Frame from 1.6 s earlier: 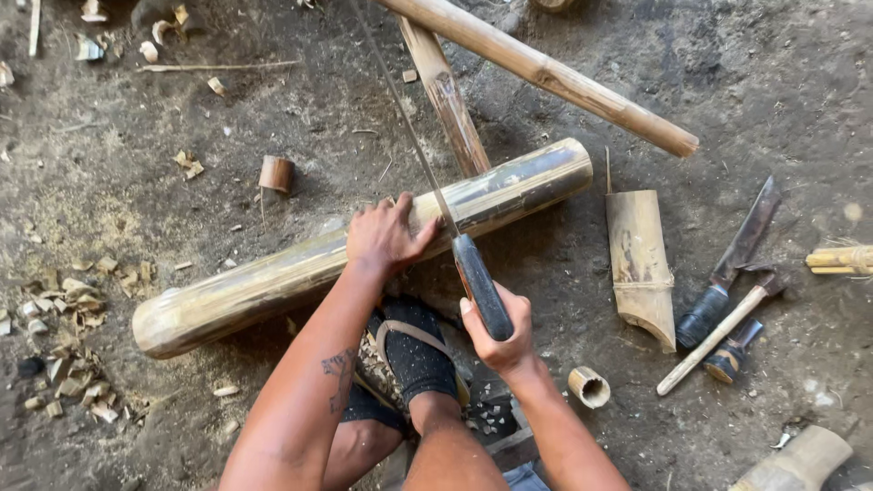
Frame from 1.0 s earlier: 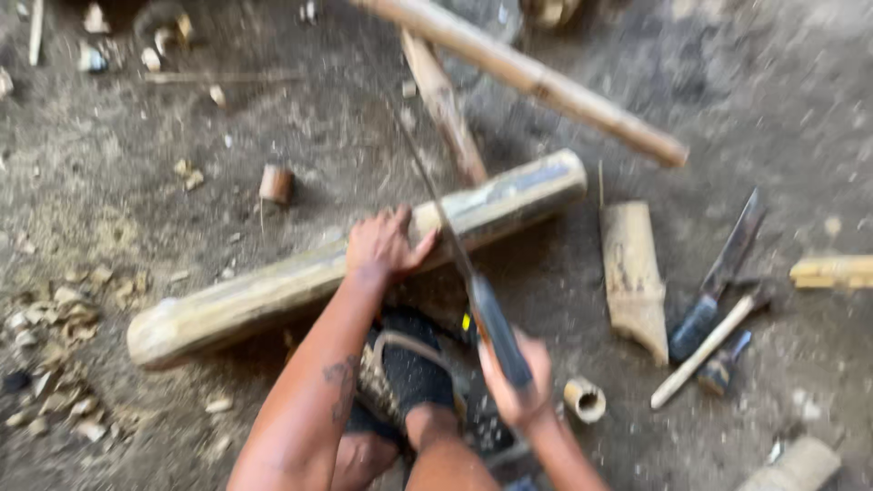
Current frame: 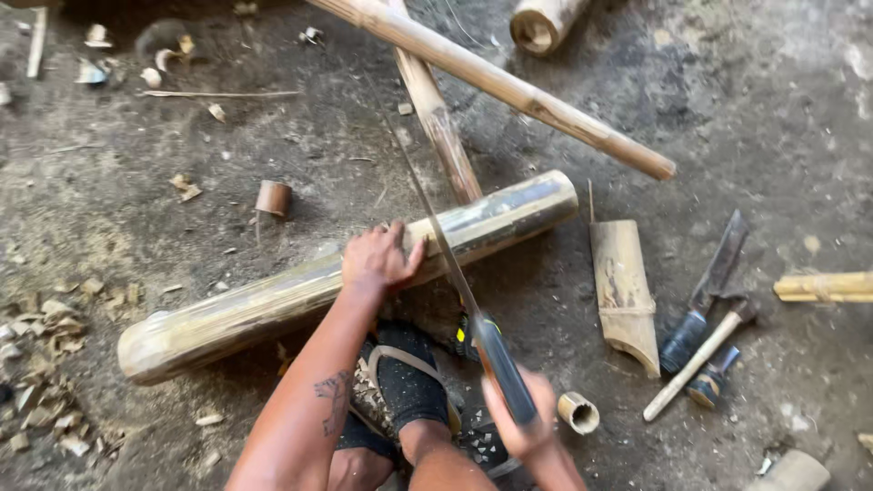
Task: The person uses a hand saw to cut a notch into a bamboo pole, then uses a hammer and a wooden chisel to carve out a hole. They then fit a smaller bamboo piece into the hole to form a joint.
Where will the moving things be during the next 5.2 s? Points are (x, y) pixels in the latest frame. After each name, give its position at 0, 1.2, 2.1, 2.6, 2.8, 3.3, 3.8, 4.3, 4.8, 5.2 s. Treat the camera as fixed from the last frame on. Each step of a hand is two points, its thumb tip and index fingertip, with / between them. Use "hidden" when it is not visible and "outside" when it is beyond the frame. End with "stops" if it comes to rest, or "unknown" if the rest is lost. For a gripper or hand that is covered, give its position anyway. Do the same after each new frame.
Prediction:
hand saw with orange grip: (457, 273) (453, 226) (538, 246) (679, 226) (673, 215) stops
claw hammer: (701, 356) (701, 356) (701, 356) (701, 356) (701, 356) (701, 356) (710, 325) (743, 331) (707, 266) (544, 273)
wooden-handled chisel: (712, 378) (712, 378) (712, 378) (712, 378) (712, 378) (720, 343) (653, 319) (539, 188) (494, 175) (374, 173)
thick pale bamboo pole with dark streaks: (349, 277) (358, 258) (347, 265) (341, 235) stops
left hand: (424, 235)/(399, 216) (412, 226)/(392, 220) (450, 244)/(438, 214) (617, 297)/(619, 278) (590, 292)/(588, 276) (599, 313)/(617, 290) (599, 301)/(610, 289) (513, 202)/(494, 169) (519, 178)/(505, 143) (416, 178)/(404, 156)
right hand: (488, 374)/(493, 368) (485, 339)/(491, 350) (539, 352)/(539, 347) (641, 287)/(664, 268) (677, 315)/(697, 312) (679, 336)/(687, 344) (679, 328)/(696, 328) (703, 330)/(696, 345) (667, 296)/(667, 311) (529, 289)/(551, 306)

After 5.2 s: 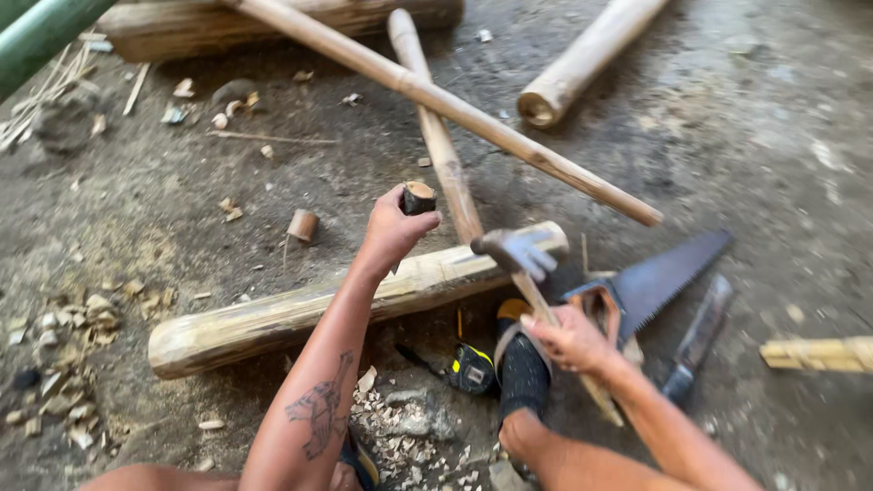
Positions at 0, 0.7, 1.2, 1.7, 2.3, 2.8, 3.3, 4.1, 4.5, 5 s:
claw hammer: (542, 307) (519, 295) (577, 286) (574, 238) (541, 250) (563, 274) (559, 269) (642, 252) (705, 261) (695, 221)
wooden-handled chisel: (415, 205) (411, 206) (476, 236) (420, 234) (445, 223) (451, 229) (442, 212) (453, 228) (450, 221) (453, 219)
left hand: (441, 219)/(432, 204) (422, 227)/(412, 208) (486, 240)/(465, 223) (456, 235)/(433, 210) (493, 231)/(488, 217) (491, 241)/(486, 222) (479, 207)/(471, 203) (480, 229)/(472, 216) stops
right hand: (529, 323)/(548, 339) (505, 315)/(529, 324) (565, 308)/(568, 306) (577, 277)/(591, 283) (534, 276)/(541, 281) (550, 294)/(558, 312) (544, 284)/(549, 302) (576, 257)/(581, 281) (674, 221)/(670, 256) (583, 246)/(583, 271)

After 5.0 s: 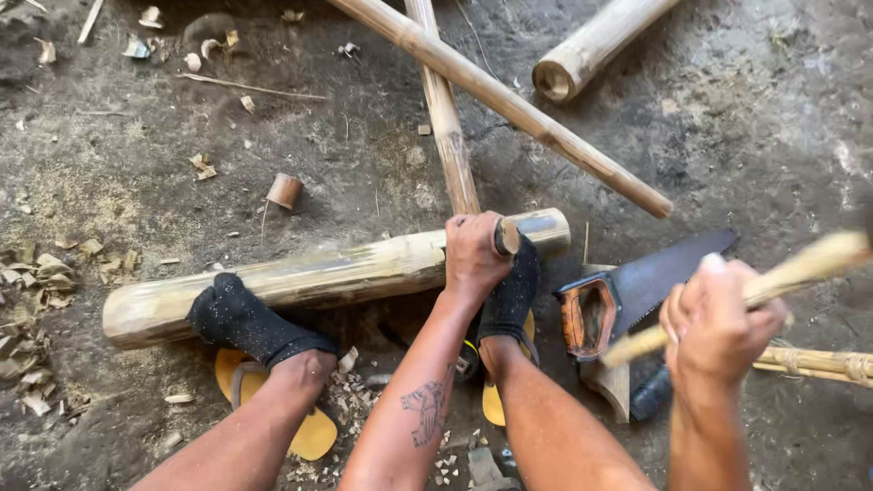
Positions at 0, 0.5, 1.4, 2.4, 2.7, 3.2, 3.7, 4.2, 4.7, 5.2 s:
claw hammer: (767, 284) (592, 320) (591, 303) (595, 296) (569, 266) (675, 250) (651, 257) (596, 255) (600, 273) (593, 265)
wooden-handled chisel: (496, 240) (477, 261) (461, 227) (431, 216) (446, 233) (458, 242) (463, 246) (456, 276) (437, 250) (470, 227)
left hand: (512, 242)/(507, 234) (497, 253)/(486, 240) (482, 244)/(476, 236) (453, 224)/(451, 213) (474, 245)/(469, 231) (482, 260)/(476, 238) (481, 272)/(481, 251) (485, 265)/(473, 254) (489, 255)/(473, 236) (484, 247)/(481, 236)
right hand: (630, 284)/(625, 310) (580, 332)/(583, 337) (570, 321)/(572, 348) (573, 315)/(575, 341) (563, 295)/(570, 308) (602, 267)/(592, 292) (574, 281)/(577, 294) (578, 280)/(579, 289) (577, 299)/(580, 307) (572, 291)/(581, 318)

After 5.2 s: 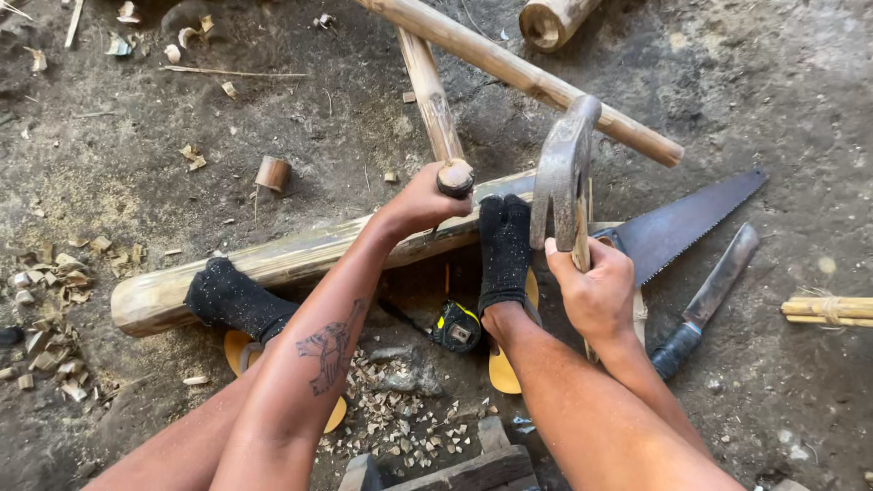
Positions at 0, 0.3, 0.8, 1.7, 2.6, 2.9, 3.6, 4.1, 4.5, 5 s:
claw hammer: (574, 211) (576, 204) (539, 175) (547, 229) (557, 232) (546, 236) (544, 230) (542, 228) (534, 220) (495, 198)
wooden-handled chisel: (452, 185) (451, 184) (448, 194) (463, 193) (425, 151) (456, 178) (452, 189) (433, 164) (428, 175) (443, 188)
left hand: (468, 205)/(465, 193) (465, 210)/(463, 196) (467, 217)/(471, 192) (474, 208)/(465, 191) (444, 166)/(432, 134) (462, 202)/(468, 172) (464, 216)/(467, 183) (455, 178)/(454, 153) (450, 195)/(449, 169) (459, 210)/(457, 196)
right hand: (552, 241)/(565, 270) (554, 237)/(564, 263) (545, 212)/(558, 236) (544, 262)/(552, 273) (544, 260)/(554, 271) (536, 265)/(545, 271) (534, 262)/(547, 270) (534, 262)/(549, 274) (527, 247)/(541, 259) (507, 218)/(520, 219)

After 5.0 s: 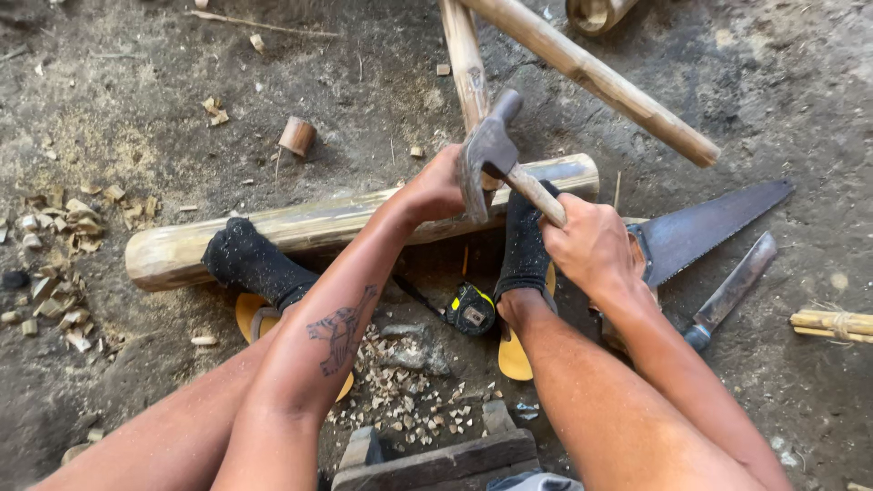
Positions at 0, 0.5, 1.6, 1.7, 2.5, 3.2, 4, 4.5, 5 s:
claw hammer: (536, 195) (538, 192) (704, 211) (643, 215) (605, 189) (530, 290) (511, 266) stops
wooden-handled chisel: (480, 179) (466, 187) (431, 172) (440, 179) (467, 174) (448, 197) (375, 191) (376, 189) (383, 190)
thick pale bamboo pole with dark streaks: (363, 221) (363, 221) (295, 214) (310, 221) (330, 232) stops
left hand: (494, 203)/(493, 189) (490, 204)/(488, 189) (452, 192)/(451, 177) (450, 195)/(448, 180) (483, 201)/(475, 181) (481, 200)/(466, 183) (400, 185)/(385, 173) (404, 189)/(389, 175) (413, 185)/(404, 172)
right hand: (548, 217)/(560, 219) (551, 215)/(561, 218) (663, 251)/(689, 280) (611, 242)/(637, 271) (560, 204)/(572, 241) (506, 272)/(521, 295) (489, 266)/(507, 286) stops

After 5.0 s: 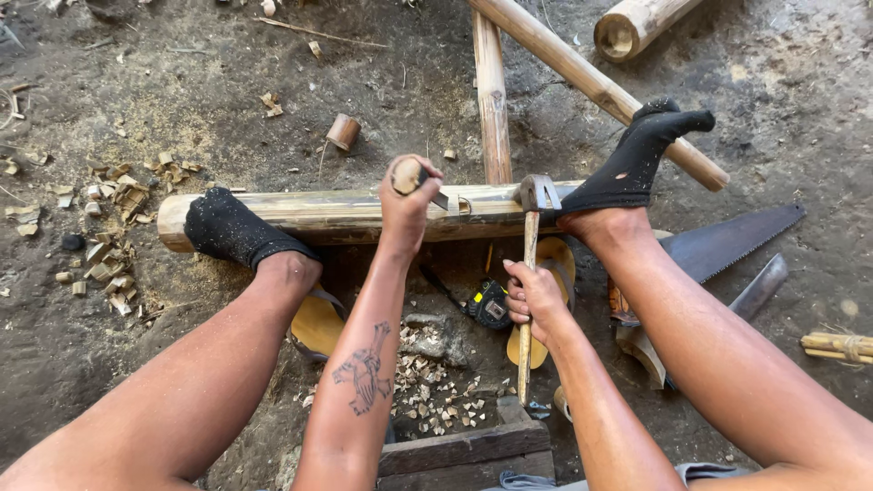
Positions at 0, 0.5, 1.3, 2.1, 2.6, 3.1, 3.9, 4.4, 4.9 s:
claw hammer: (529, 262) (524, 210) (465, 202) (477, 61) (545, 231) (543, 268) (519, 280) (535, 267) (514, 234)
wooden-handled chisel: (413, 180) (425, 176) (429, 190) (433, 183) (447, 183) (451, 143) (489, 169) (475, 178) (463, 201)
left hand: (442, 178)/(435, 165) (449, 181)/(441, 170) (452, 205)/(443, 189) (460, 185)/(452, 179) (469, 186)/(463, 182) (479, 162)/(462, 142) (500, 195)/(498, 177) (494, 199)/(491, 177) (480, 205)/(481, 190)
right hand: (508, 259)/(520, 277) (506, 243)/(516, 252) (460, 228)/(479, 224) (476, 162)/(488, 180) (523, 256)/(530, 280) (524, 286)/(532, 302) (502, 287)/(506, 294) (514, 270)/(522, 286) (515, 247)/(523, 260)

